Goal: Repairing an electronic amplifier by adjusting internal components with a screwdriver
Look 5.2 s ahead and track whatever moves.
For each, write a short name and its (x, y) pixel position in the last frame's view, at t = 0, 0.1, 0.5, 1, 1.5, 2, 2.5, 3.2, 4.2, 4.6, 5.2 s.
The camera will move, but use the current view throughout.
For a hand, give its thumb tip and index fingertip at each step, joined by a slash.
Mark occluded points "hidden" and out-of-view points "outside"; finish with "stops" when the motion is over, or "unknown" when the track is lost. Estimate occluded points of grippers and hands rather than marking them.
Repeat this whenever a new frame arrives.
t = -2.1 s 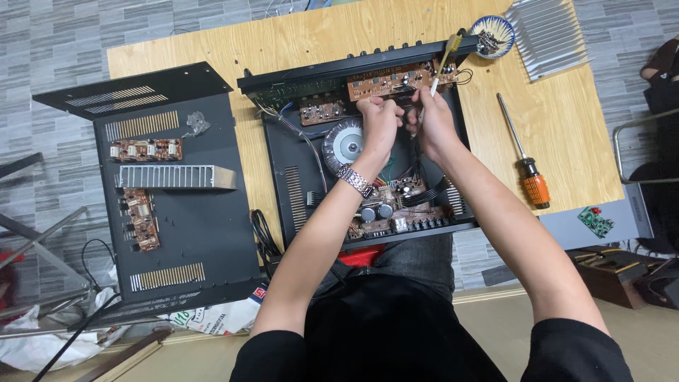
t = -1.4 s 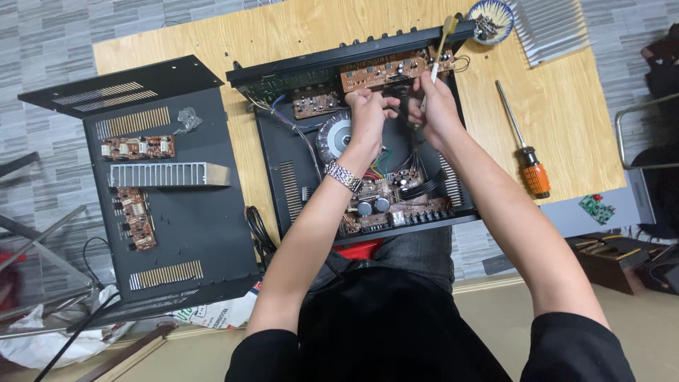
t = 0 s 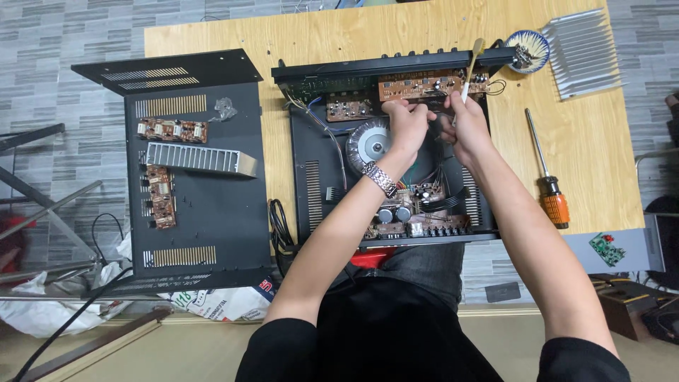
yellow and white toothbrush: (467, 83) (468, 82) (470, 82) (470, 81) (469, 81) (468, 80) (448, 90) (450, 127) (452, 127) (456, 127) (451, 128)
black cable with white connector: (436, 112) (437, 112) (438, 112) (437, 111) (437, 111) (438, 118) (428, 108) (425, 110) stops
left hand: (420, 109)/(405, 101) (421, 111)/(404, 102) (424, 113)/(404, 102) (426, 113)/(406, 102) (426, 112)/(405, 101) (426, 113)/(411, 107) (419, 111)/(425, 107) (430, 113)/(424, 107) (428, 111)/(416, 103) stops
right hand: (455, 88)/(447, 103) (455, 88)/(447, 103) (457, 89)/(449, 103) (456, 87)/(448, 101) (455, 88)/(446, 101) (454, 90)/(444, 102) (440, 105)/(430, 116) (456, 140)/(464, 132) (454, 138)/(458, 129) (462, 135)/(465, 136) (456, 138)/(456, 129)

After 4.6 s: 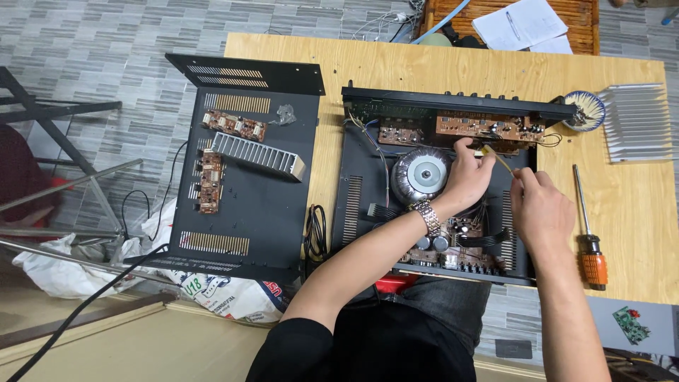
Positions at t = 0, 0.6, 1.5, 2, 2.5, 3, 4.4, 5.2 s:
left hand: (490, 154)/(475, 144) (492, 156)/(477, 143) (494, 158)/(477, 142) (492, 159)/(476, 142) (493, 158)/(476, 142) (492, 158)/(476, 143) (483, 142)/(478, 143) (477, 138)/(472, 144)
right hand: (516, 181)/(518, 182) (510, 182)/(511, 173) (517, 179)/(517, 178) (513, 179)/(513, 176) (512, 179)/(513, 174) (519, 179)/(521, 177) (516, 178)/(519, 176) (527, 179)/(531, 176)

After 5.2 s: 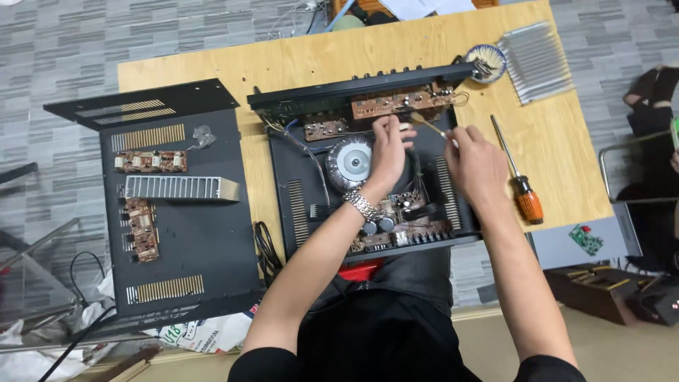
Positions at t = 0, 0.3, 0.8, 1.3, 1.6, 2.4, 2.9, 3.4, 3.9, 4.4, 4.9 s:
yellow and white toothbrush: (440, 133) (442, 133) (442, 134) (433, 140) (430, 140) (437, 136) (442, 124) (439, 135) (436, 148) (441, 137) (439, 137)
left hand: (392, 117)/(393, 122) (391, 118)/(394, 123) (391, 116)/(395, 122) (391, 116)/(394, 121) (396, 116)/(394, 121) (397, 115)/(399, 120) (407, 120)/(405, 121) (384, 115)/(399, 131) (395, 122)/(405, 133) (388, 117)/(398, 126) (392, 116)/(400, 127)

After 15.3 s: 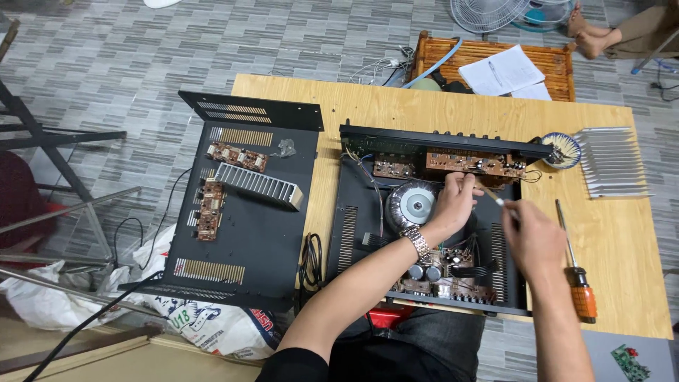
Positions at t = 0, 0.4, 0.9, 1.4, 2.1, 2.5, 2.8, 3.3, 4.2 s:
left hand: (471, 174)/(470, 180) (470, 175)/(470, 179) (469, 174)/(471, 180) (469, 173)/(471, 179) (471, 174)/(471, 181) (473, 176)/(466, 179) (473, 176)/(468, 180) (471, 173)/(469, 178) (472, 191)/(472, 189)

